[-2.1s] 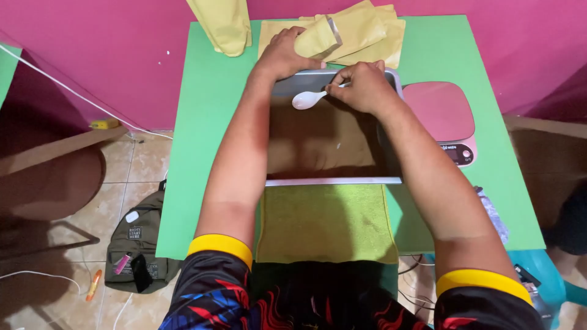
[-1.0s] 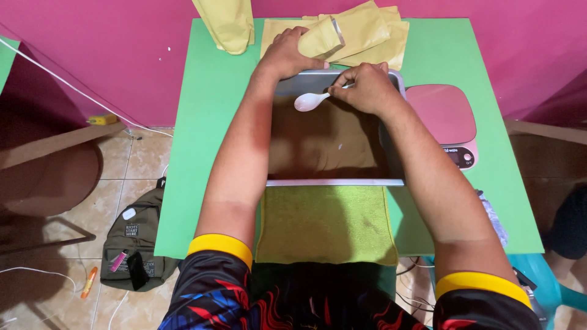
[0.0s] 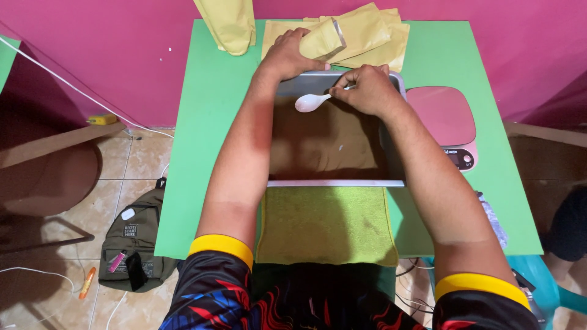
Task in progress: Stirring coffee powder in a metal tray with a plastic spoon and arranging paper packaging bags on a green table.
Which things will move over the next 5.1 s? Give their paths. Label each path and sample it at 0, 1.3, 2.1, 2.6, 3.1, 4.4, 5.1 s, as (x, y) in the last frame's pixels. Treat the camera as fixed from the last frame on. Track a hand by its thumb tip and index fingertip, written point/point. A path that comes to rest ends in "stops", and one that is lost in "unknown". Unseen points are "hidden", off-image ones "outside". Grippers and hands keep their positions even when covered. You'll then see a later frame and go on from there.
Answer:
white plastic spoon: (322, 98) (322, 89) (326, 91) (325, 74) (342, 39) (349, 30) (347, 38)
open yellow paper pouch: (316, 43) (313, 44) (303, 34) stops
left hand: (329, 68)/(309, 32) (328, 68)/(308, 31) (322, 53)/(296, 24) (321, 47)/(291, 29) (322, 46)/(290, 24) (321, 55)/(296, 14) (320, 55)/(296, 7)
right hand: (329, 91)/(335, 97) (333, 85)/(339, 46) (336, 93)/(337, 91) (337, 77)/(343, 76) (354, 51)/(352, 42) (362, 44)/(356, 33) (359, 49)/(353, 38)

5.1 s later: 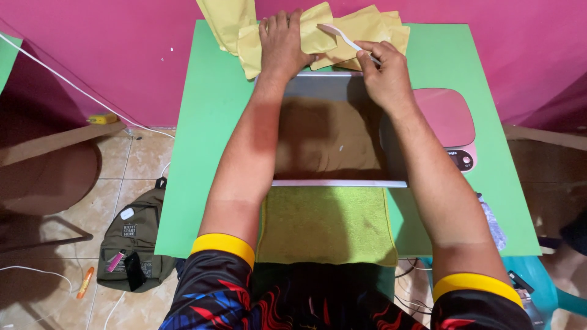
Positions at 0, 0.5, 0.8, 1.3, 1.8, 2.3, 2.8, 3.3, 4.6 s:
white plastic spoon: (349, 41) (349, 37) (348, 37) (342, 43) (341, 44) (331, 95) (342, 99) (314, 115) (334, 85)
right hand: (361, 52)/(355, 42) (362, 50)/(357, 41) (361, 51)/(356, 42) (357, 52)/(350, 45) (357, 55)/(349, 48) (345, 94)/(341, 97) (356, 87)/(364, 80) (323, 114)/(314, 113) (353, 76)/(347, 80)

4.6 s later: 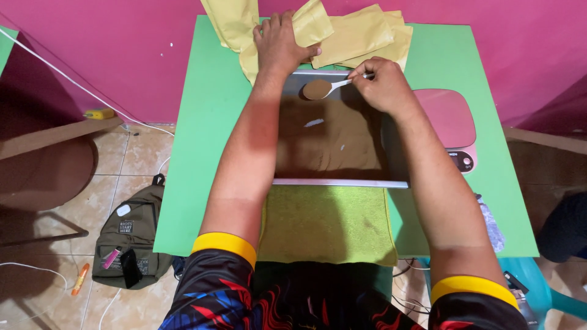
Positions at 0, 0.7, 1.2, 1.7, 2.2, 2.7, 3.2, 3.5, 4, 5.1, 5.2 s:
white plastic spoon: (336, 85) (337, 89) (337, 90) (335, 88) (335, 91) (337, 107) (325, 111) (327, 103) (342, 94) (332, 91) (333, 96)
right hand: (355, 76)/(349, 80) (356, 79)/(351, 85) (356, 81)/(350, 86) (354, 80)/(347, 84) (354, 81)/(348, 86) (353, 93)/(353, 99) (336, 105)/(329, 106) (338, 94)/(335, 99) (362, 81)/(360, 89) (351, 82)/(344, 82) (353, 84)/(346, 87)

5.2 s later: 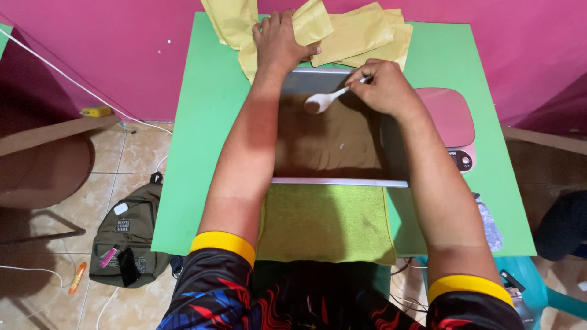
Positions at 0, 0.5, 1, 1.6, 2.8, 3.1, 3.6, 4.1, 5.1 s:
white plastic spoon: (333, 95) (353, 101) (329, 105) (324, 93) (323, 100) (337, 90) (324, 107) (317, 112) (327, 94)
right hand: (352, 84)/(346, 86) (370, 84)/(373, 90) (338, 108)/(340, 113) (348, 88)/(337, 88) (348, 96)/(337, 94) (358, 86)/(349, 83) (337, 106)/(326, 101) (331, 108)/(320, 108) (341, 89)/(331, 90)

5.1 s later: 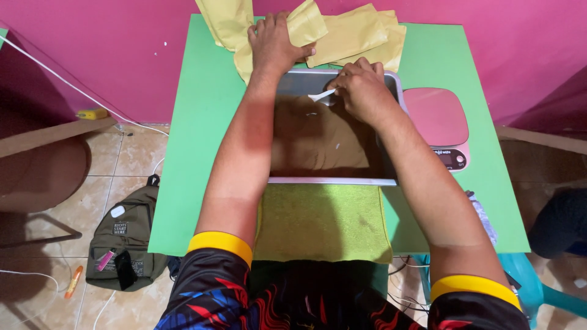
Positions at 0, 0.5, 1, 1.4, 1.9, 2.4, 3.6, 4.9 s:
white plastic spoon: (324, 94) (330, 97) (366, 150) (340, 125) (337, 106) (337, 116) (323, 123) (326, 114)
open yellow paper pouch: (294, 30) (295, 20) (294, 15) (293, 9) (294, 12) (290, 14) (286, 16) (285, 6)
left hand: (317, 50)/(286, 15) (315, 39)/outside unknown
right hand: (337, 90)/(328, 90) (354, 89)/(341, 90) (382, 137)/(383, 136) (354, 116)/(347, 122) (348, 98)/(349, 100) (348, 109)/(350, 110) (318, 127)/(318, 131) (319, 114)/(332, 109)

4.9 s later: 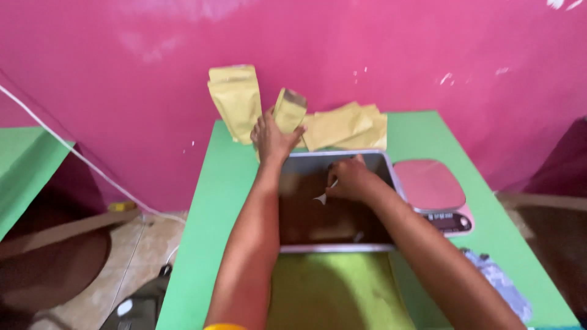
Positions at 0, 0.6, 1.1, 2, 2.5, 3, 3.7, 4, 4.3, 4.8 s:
white plastic spoon: (326, 193) (311, 199) (322, 209) (329, 204) (317, 172) (303, 198) (323, 210) (332, 191) (323, 199) (325, 183)
right hand: (319, 194)/(330, 189) (310, 209)/(311, 206) (314, 215)/(325, 210) (327, 202)/(333, 194) (323, 172)/(328, 169) (307, 198)/(305, 198) (324, 206)/(329, 205) (335, 184)/(342, 176) (314, 211)/(322, 208) (316, 189)/(323, 186)

